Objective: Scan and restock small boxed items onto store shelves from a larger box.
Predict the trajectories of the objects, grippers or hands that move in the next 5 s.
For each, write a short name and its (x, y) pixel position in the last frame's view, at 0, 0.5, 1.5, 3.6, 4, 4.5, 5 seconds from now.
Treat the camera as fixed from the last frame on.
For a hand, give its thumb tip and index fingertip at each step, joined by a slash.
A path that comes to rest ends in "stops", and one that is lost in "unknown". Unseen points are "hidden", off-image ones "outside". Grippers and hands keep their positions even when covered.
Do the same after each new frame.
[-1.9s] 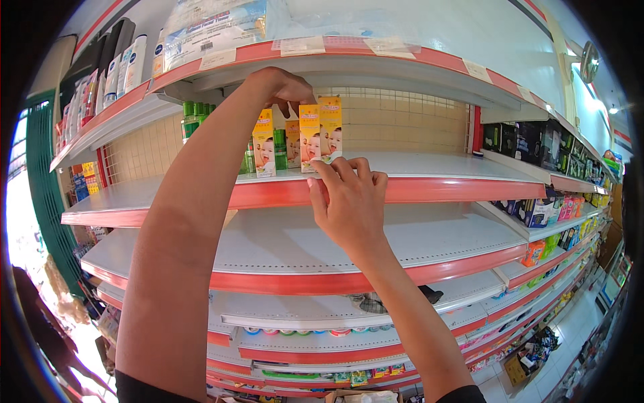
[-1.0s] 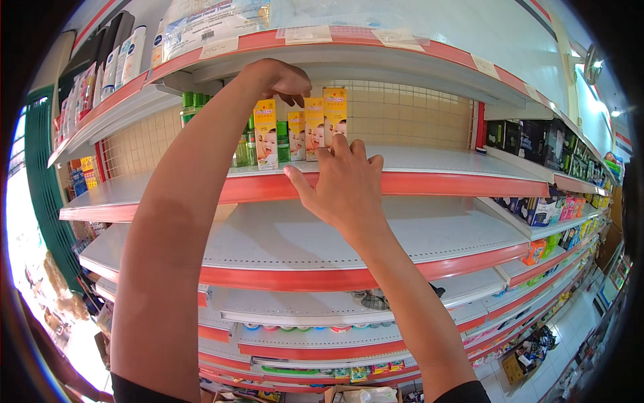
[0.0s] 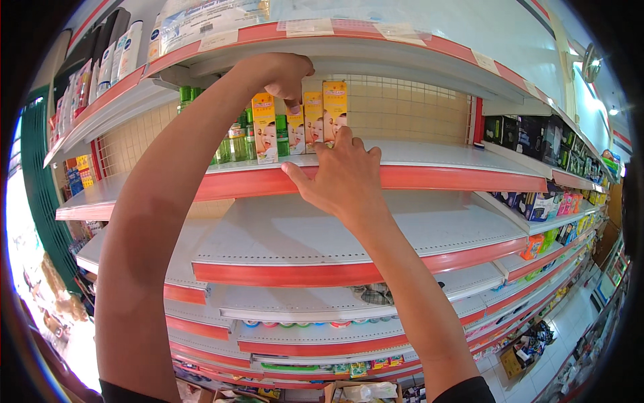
yellow baby-product box: hidden hidden hidden (328, 341) (346, 367) (314, 346) (320, 348)
green checked cloth: (374, 294) (374, 294) (374, 294) (319, 360) (369, 345) (337, 361) (355, 299)
left hand: (291, 107)/(306, 68) (292, 109)/(306, 71) outside (310, 346)/(331, 342) (335, 355)/(354, 348) (325, 354)/(340, 347) (299, 339)/(318, 331)
right hand: (294, 170)/(324, 152) (292, 170)/(321, 152) outside (336, 382)/(329, 361) (364, 374)/(377, 342) (356, 387)/(356, 372) (388, 261)/(395, 247)

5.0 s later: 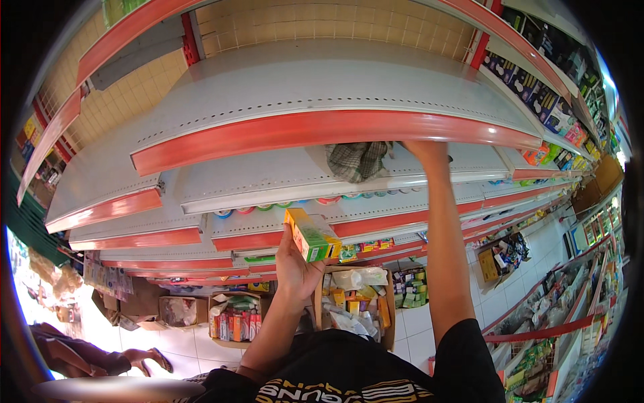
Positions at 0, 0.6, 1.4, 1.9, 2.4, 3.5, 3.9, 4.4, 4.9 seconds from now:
yellow baby-product box: (311, 235) (327, 236) (334, 235) (323, 202) hidden outside outside outside outside
black barcode scanner: (449, 158) (426, 220) (439, 176) (410, 154) hidden hidden hidden hidden hidden
left hand: (285, 226)/(307, 213) (300, 226)/(321, 218) (315, 224)/(323, 211) (322, 204)/(308, 145) unknown
right hand: (392, 122)/(399, 107) (437, 245)/(443, 227) (441, 203)/(448, 178) (407, 147)/(410, 127) (372, 44)/(387, 8) outside outside outside outside

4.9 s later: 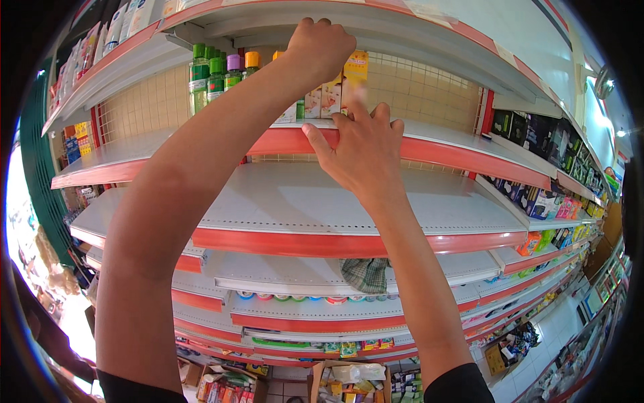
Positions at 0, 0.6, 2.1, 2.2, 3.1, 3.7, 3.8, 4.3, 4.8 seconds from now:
yellow baby-product box: (286, 111) (291, 87) (333, 88) (335, 87) (334, 93) stops
tall yellow baby-product box: hidden hidden hidden hidden hidden hidden hidden (414, 361) (381, 367)
left hand: (329, 74)/(332, 53) (288, 64)/(285, 42) (323, 84)/(313, 52) (323, 88)/(313, 57) (323, 90)/(314, 68) (302, 74)/(283, 60) (267, 137)/(263, 120) (381, 310)/(391, 311) (363, 356)/(375, 366)
right hand: (313, 131)/(344, 122) (361, 250)/(367, 253) (330, 139)/(339, 120) (329, 140)/(340, 122) (311, 130)/(342, 119) (345, 166)/(367, 139) (383, 243)/(406, 216) outside (325, 395)/(329, 384)

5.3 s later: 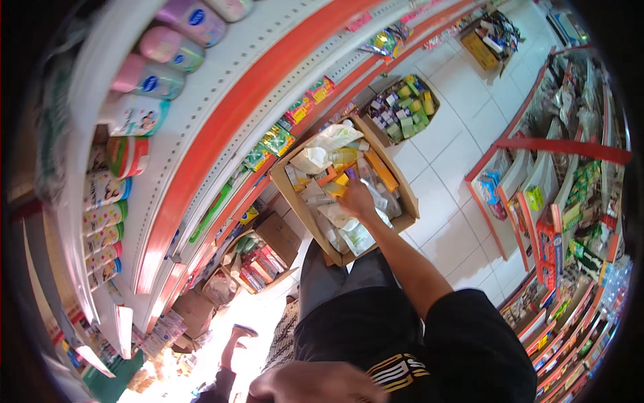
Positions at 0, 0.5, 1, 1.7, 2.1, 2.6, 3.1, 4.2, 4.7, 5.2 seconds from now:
tall yellow baby-product box: (337, 185) (326, 254) (382, 304) hidden hidden hidden hidden hidden hidden hidden
green checked cloth: (52, 141) (52, 141) (52, 141) (52, 141) (93, 162) (97, 256) (56, 226) (51, 196) stops
black barcode scanner: hidden hidden hidden hidden hidden hidden hidden hidden (235, 389) (125, 396)
left hand: outside outside outside (195, 292)/(232, 260) (119, 284)/(112, 235) (97, 312)/(94, 244) (105, 319)/(97, 261) (107, 268)/(105, 236) (98, 290)/(72, 237) (105, 307)/(87, 264)
right hand: (340, 197)/(346, 177) (372, 197)/(370, 206) (427, 195)/(385, 175) (132, 283)/(70, 246) (62, 160)/(56, 130) (222, 352)/(194, 308) (104, 309)/(100, 264) outside (278, 378)/(240, 337) outside/(205, 280)

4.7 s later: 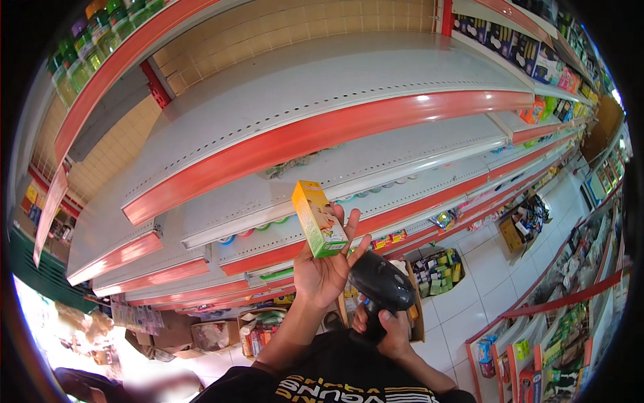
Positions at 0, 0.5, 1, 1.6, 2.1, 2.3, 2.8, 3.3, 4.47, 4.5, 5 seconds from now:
tall yellow baby-product box: (320, 219) (312, 226) (335, 237) outside outside outside outside outside hidden hidden hidden
black barcode scanner: (380, 290) (403, 239) (421, 140) hidden hidden hidden hidden hidden (378, 122) (378, 122) hidden
left hand: (313, 231)/(329, 205) (296, 241)/(318, 219) (353, 262)/(317, 222) outside outside outside outside outside (304, 284)/(301, 275) (337, 289)/(336, 282) (358, 339)/(353, 326)
right hand: (381, 311)/(360, 297) (405, 271)/(398, 248) (379, 138)/(384, 121) (304, 53)/(328, 5) (255, 5)/outside (256, 6)/outside (251, 3)/outside outside (415, 243)/(416, 238) (413, 260)/(412, 257) (398, 323)/(411, 315)

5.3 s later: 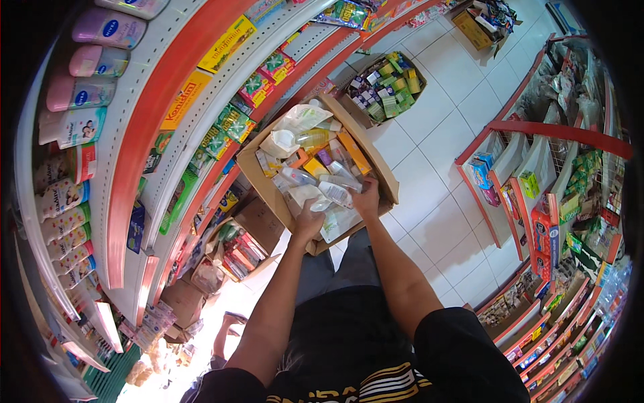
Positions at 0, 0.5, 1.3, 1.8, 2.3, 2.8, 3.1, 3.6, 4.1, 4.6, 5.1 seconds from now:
bunch of white pouches and bottles: (327, 207) (312, 208) (310, 215) (318, 218) (316, 228) (326, 237) (311, 244) (316, 237) (321, 237) (319, 235) (315, 235)
white refill pouch: (303, 118) (303, 118) (303, 118) (303, 118) (303, 118) (303, 118) (303, 118) (303, 122) (302, 145) (338, 206) (370, 192)
left hand: (324, 215)/(316, 199) (298, 223)/(291, 214) (317, 213)/(301, 189) (318, 234)/(317, 203) (322, 251)/(318, 230) (342, 251)/(338, 237) (332, 257)/(327, 242) (333, 253)/(327, 242) (336, 249)/(330, 236) (331, 245)/(324, 228) (280, 184)/(273, 171)
right hand: (348, 185)/(367, 176) (317, 214)/(343, 197) (313, 228)/(326, 212) (328, 231)/(335, 214) (338, 216)/(335, 216) (321, 207)/(319, 199) (313, 215)/(314, 191) (300, 125)/(322, 106) (307, 169)/(306, 157) (342, 226)/(345, 214) (293, 153)/(298, 139)

